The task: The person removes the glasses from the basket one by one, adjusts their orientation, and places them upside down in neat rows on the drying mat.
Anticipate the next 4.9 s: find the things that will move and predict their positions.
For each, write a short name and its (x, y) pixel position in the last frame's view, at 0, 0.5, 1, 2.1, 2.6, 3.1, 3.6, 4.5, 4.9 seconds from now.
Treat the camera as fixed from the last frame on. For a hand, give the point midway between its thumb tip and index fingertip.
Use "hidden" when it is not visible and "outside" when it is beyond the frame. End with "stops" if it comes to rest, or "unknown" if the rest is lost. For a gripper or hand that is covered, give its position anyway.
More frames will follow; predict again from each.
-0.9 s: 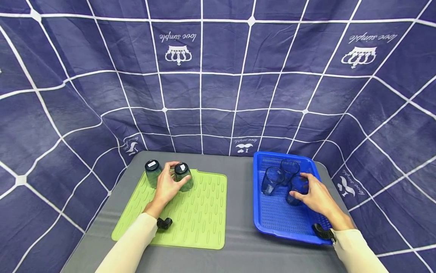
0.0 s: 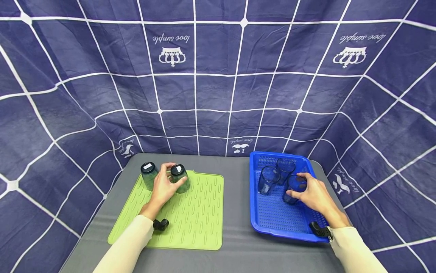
dark translucent drinking glass: (294, 190) (294, 190) (296, 189) (299, 187) (291, 184) (287, 181) (275, 180) (253, 183) (248, 184)
left hand: (175, 173) (175, 173) (175, 173) (175, 173) (176, 168) (193, 167) (207, 175) (224, 185) (231, 187)
right hand: (292, 185) (293, 186) (295, 185) (296, 182) (288, 181) (285, 179) (275, 177) (254, 182) (250, 183)

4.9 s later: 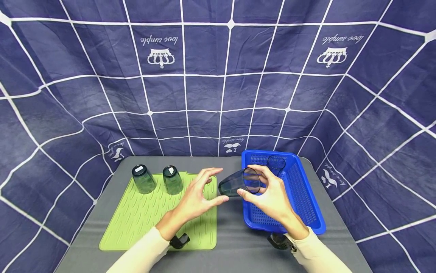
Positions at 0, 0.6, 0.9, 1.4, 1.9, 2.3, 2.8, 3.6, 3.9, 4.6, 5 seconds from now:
dark translucent drinking glass: (240, 182) (232, 183) (230, 183) (228, 183) (224, 183) (222, 183) (222, 184) (219, 184) (219, 184) (215, 183) (214, 182)
left hand: (223, 186) (227, 188) (226, 188) (223, 188) (218, 186) (212, 181) (215, 180) (217, 180) (218, 180) (215, 180) (213, 179)
right hand: (241, 181) (235, 180) (235, 179) (235, 179) (234, 183) (231, 189) (225, 194) (216, 195) (215, 196) (216, 191) (218, 189)

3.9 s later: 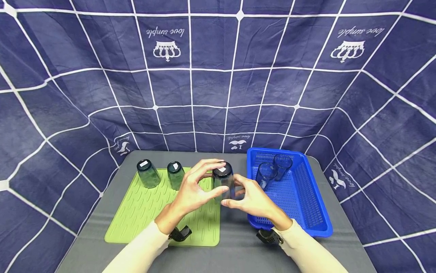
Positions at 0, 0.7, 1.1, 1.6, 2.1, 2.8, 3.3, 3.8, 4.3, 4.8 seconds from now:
dark translucent drinking glass: (223, 183) (220, 182) (219, 181) (215, 179) (212, 176) (209, 177) (209, 176) (207, 176) stops
left hand: (223, 179) (219, 179) (218, 178) (214, 175) (211, 173) (209, 172) (208, 172) stops
right hand: (220, 195) (221, 190) (223, 188) (230, 185) (237, 181) (246, 177) (250, 175) (254, 173) (259, 171) (261, 170)

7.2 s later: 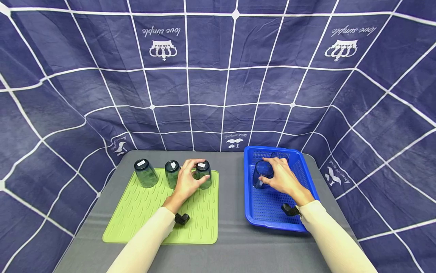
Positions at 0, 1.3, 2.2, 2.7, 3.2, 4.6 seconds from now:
dark translucent drinking glass: (262, 174) (264, 174) (266, 172) (267, 169) (267, 167) (256, 167)

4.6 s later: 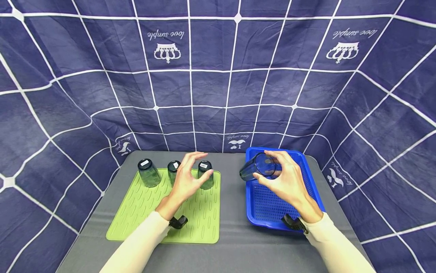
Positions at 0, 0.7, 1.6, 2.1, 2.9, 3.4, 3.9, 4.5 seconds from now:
dark translucent drinking glass: (258, 167) (252, 168) (243, 173) (239, 175) (234, 178) (233, 179) (232, 179) (230, 180)
left hand: (207, 164) (212, 167) (217, 172) (220, 176) (225, 182) (225, 183) (225, 184) (220, 182)
right hand: (259, 165) (254, 166) (249, 172) (246, 174) (242, 177) (242, 178) stops

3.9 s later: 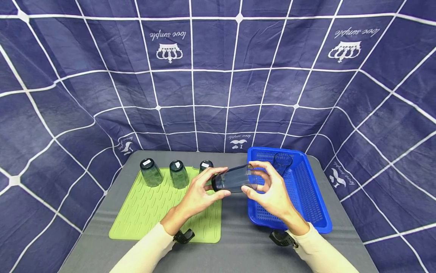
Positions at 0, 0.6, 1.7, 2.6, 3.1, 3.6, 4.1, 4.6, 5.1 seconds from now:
dark translucent drinking glass: (234, 178) (231, 179) (227, 181) (224, 184) (225, 185) (222, 185) (218, 186) (213, 185) (206, 184)
left hand: (226, 183) (221, 181) (215, 178) (221, 178) (225, 181) (223, 183) (220, 182) (214, 182) (206, 180)
right hand: (244, 178) (243, 180) (237, 187) (226, 195) (224, 196) (221, 196) (222, 196) (228, 192) (239, 185)

